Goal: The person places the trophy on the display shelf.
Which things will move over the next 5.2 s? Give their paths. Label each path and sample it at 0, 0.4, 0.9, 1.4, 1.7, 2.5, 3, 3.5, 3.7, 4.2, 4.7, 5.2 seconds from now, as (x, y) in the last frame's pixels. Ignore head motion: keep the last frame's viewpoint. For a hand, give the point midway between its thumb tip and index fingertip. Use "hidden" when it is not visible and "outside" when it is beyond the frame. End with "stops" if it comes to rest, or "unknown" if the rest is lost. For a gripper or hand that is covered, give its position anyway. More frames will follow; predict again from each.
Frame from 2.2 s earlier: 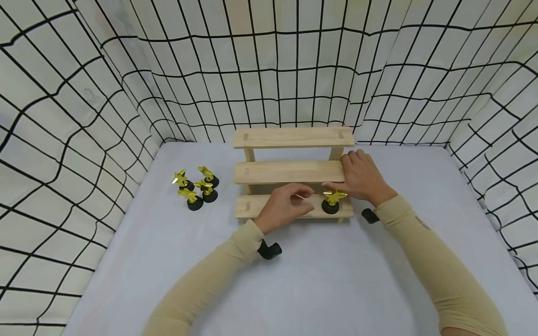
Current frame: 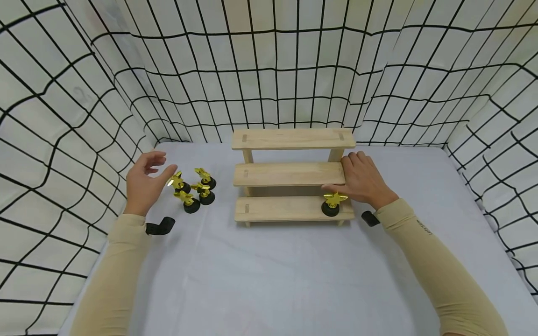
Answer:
gold star trophy with black base: (179, 184) (179, 184) (179, 184) (179, 184) (179, 184) (180, 183) (179, 184) (177, 185) (174, 184) (167, 183) (163, 178) (162, 175)
left hand: (163, 160) (163, 165) (166, 171) (169, 175) (170, 177) (173, 184) (170, 186) (167, 186) (165, 186) (162, 184) (158, 182) (157, 177)

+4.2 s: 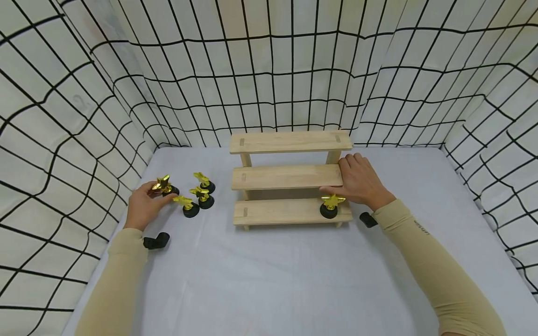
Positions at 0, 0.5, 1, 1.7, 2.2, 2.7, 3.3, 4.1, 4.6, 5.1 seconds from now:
gold star trophy with black base: (166, 188) (162, 182) (161, 179) (169, 175) (180, 176) (191, 180) (205, 187) (224, 197) (235, 203) (243, 206)
left hand: (161, 188) (157, 186) (156, 182) (164, 178) (174, 180) (184, 184) (197, 190) (216, 199) (227, 205) (237, 209)

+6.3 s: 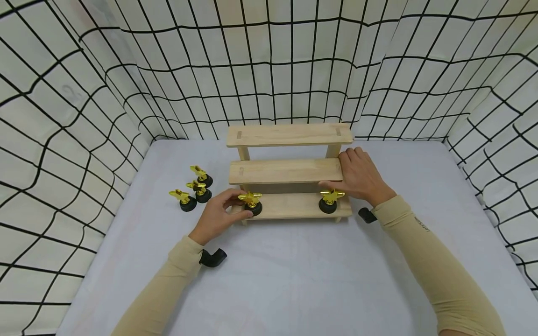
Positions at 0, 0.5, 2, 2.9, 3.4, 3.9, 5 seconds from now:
left hand: (241, 204) (242, 202) (248, 201) (246, 201) (219, 191) (191, 182) (170, 190)

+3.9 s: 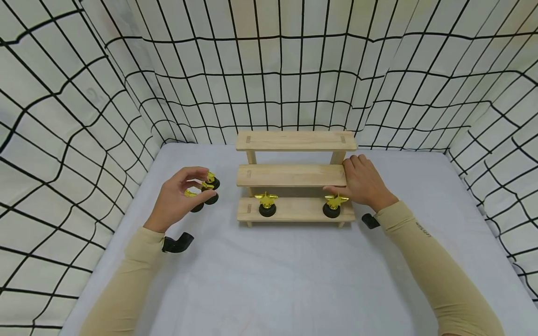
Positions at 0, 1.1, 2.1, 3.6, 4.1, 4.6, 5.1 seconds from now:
gold star trophy with black base: (193, 200) (193, 200) (192, 198) (193, 199) (192, 199) (192, 197) (187, 189)
left hand: (202, 182) (180, 190) (187, 199) (186, 203) (186, 202) (186, 201) (182, 193)

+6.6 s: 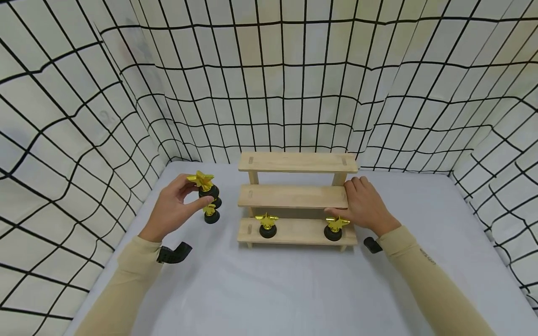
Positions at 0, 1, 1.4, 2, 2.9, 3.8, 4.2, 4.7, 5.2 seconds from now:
gold star trophy with black base: (205, 185) (231, 177) (244, 176) (261, 174) (290, 165) (311, 168) (317, 169) (325, 174) (331, 178)
left hand: (200, 190) (225, 183) (237, 181) (256, 179) (284, 170) (305, 173) (310, 175) (317, 181) (322, 186)

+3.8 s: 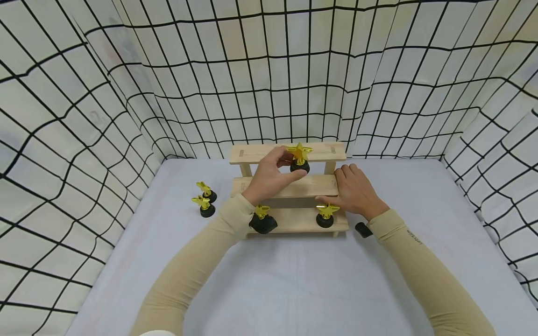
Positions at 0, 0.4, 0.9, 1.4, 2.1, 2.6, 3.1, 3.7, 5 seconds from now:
gold star trophy with black base: (299, 159) (305, 159) (313, 164) (320, 168) (325, 174) stops
left hand: (292, 163) (298, 165) (305, 171) (311, 175) (317, 180) (316, 182) (317, 181) (309, 179) (239, 151)

